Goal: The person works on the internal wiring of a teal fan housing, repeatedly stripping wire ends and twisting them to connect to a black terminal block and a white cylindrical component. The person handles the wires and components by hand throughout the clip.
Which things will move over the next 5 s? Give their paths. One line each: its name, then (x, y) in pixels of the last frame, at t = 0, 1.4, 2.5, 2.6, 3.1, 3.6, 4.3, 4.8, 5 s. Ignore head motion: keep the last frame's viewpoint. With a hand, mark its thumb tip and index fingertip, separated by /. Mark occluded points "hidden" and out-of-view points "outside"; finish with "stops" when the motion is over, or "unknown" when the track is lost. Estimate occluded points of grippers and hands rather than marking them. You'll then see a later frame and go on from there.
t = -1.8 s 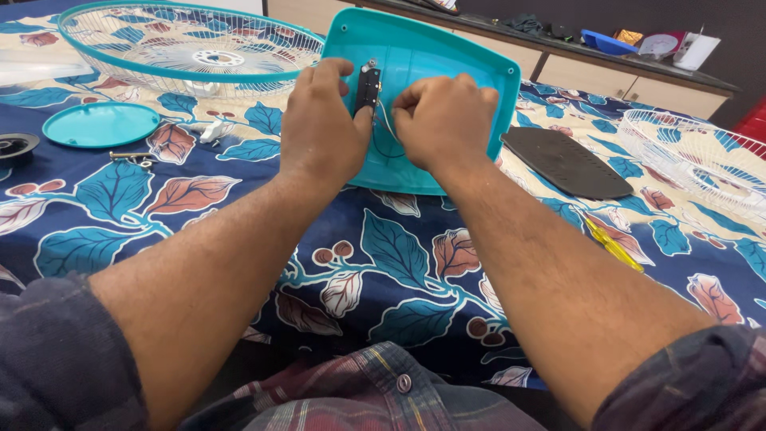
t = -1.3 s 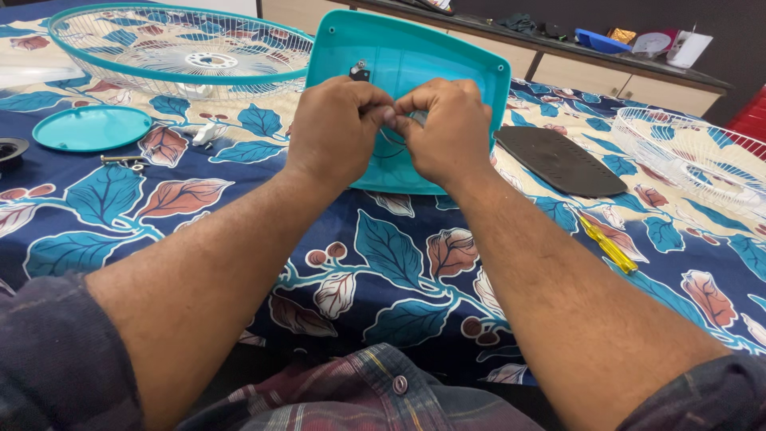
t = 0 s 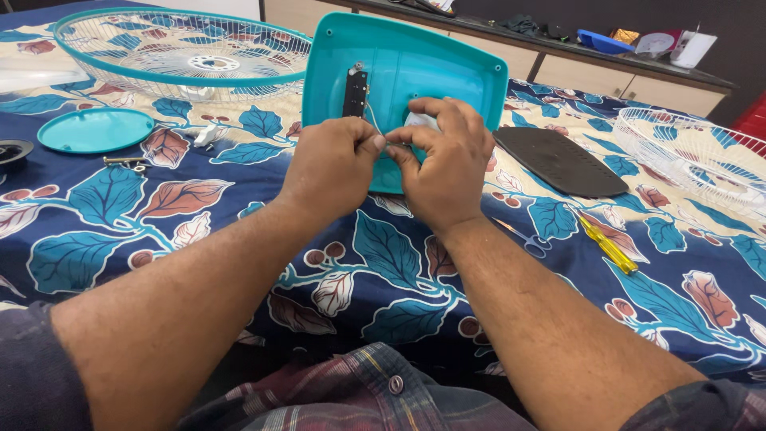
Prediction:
left hand: (382, 138)/(378, 145) (373, 149)/(372, 134) (369, 149)/(369, 147) (372, 151)/(370, 151) (362, 132)/(372, 158) (382, 162)/(371, 169) (392, 158)/(370, 162) (376, 167)/(365, 164) (368, 172)/(353, 164)

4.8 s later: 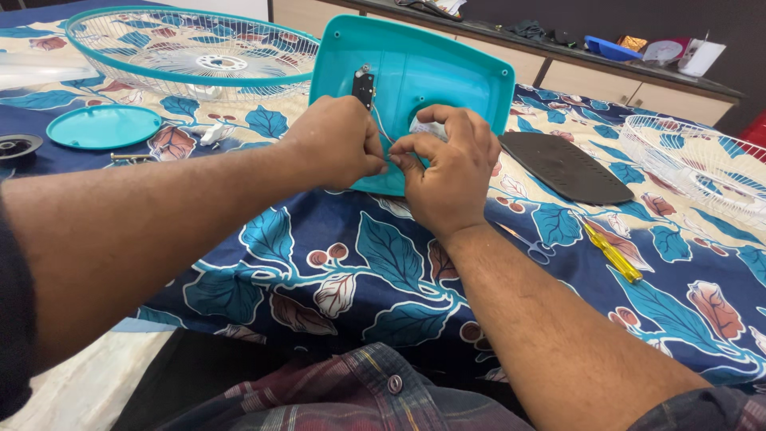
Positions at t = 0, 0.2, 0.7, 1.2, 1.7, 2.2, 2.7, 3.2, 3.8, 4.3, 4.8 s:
left hand: (381, 170)/(370, 167) (372, 175)/(358, 166) (391, 164)/(381, 173) (363, 187)/(346, 177) (388, 165)/(376, 168) (362, 173)/(357, 172) (386, 169)/(378, 160) (364, 159)/(359, 161) (359, 117)/(346, 97) (356, 122)/(346, 94) (356, 125)/(348, 94)
right hand: (391, 156)/(395, 158) (391, 156)/(397, 156) (393, 154)/(397, 156) (394, 153)/(399, 152) (395, 156)/(396, 155) (396, 153)/(399, 153) (394, 153)/(400, 153) (398, 151)/(401, 151) (397, 119)/(396, 117) (384, 118)/(387, 116) (378, 113)/(381, 113)

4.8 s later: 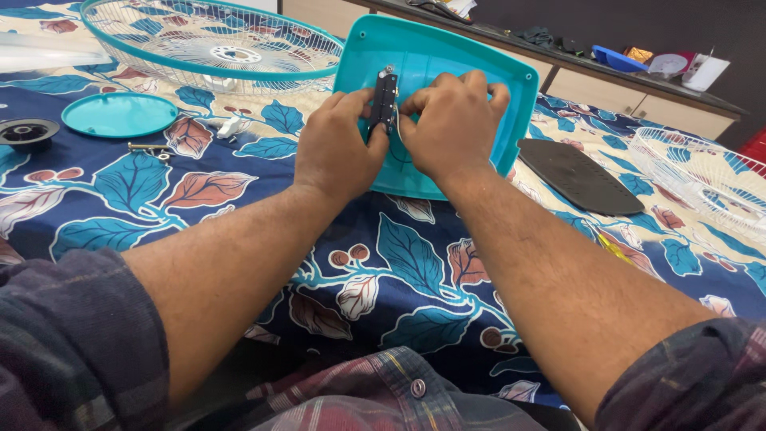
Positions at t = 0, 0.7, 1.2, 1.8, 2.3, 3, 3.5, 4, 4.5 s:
right hand: (404, 115)/(405, 115) (415, 119)/(412, 119) (398, 112)/(404, 116) (398, 114)/(404, 116) (397, 118)/(402, 115) (400, 118)/(403, 112) (398, 119)/(401, 111) (397, 118)/(401, 116) (404, 112)/(421, 91)

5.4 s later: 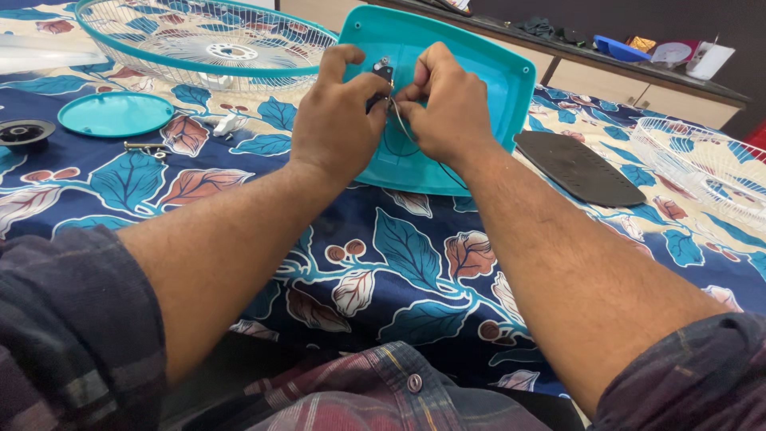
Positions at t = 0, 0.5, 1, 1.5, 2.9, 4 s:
thin dark wire: (409, 154) (432, 157) stops
left hand: (386, 105)/(384, 91) (380, 99)/(373, 96) (376, 109)/(376, 83) (382, 100)/(380, 95) (374, 115)/(382, 106) (373, 114)/(363, 75)

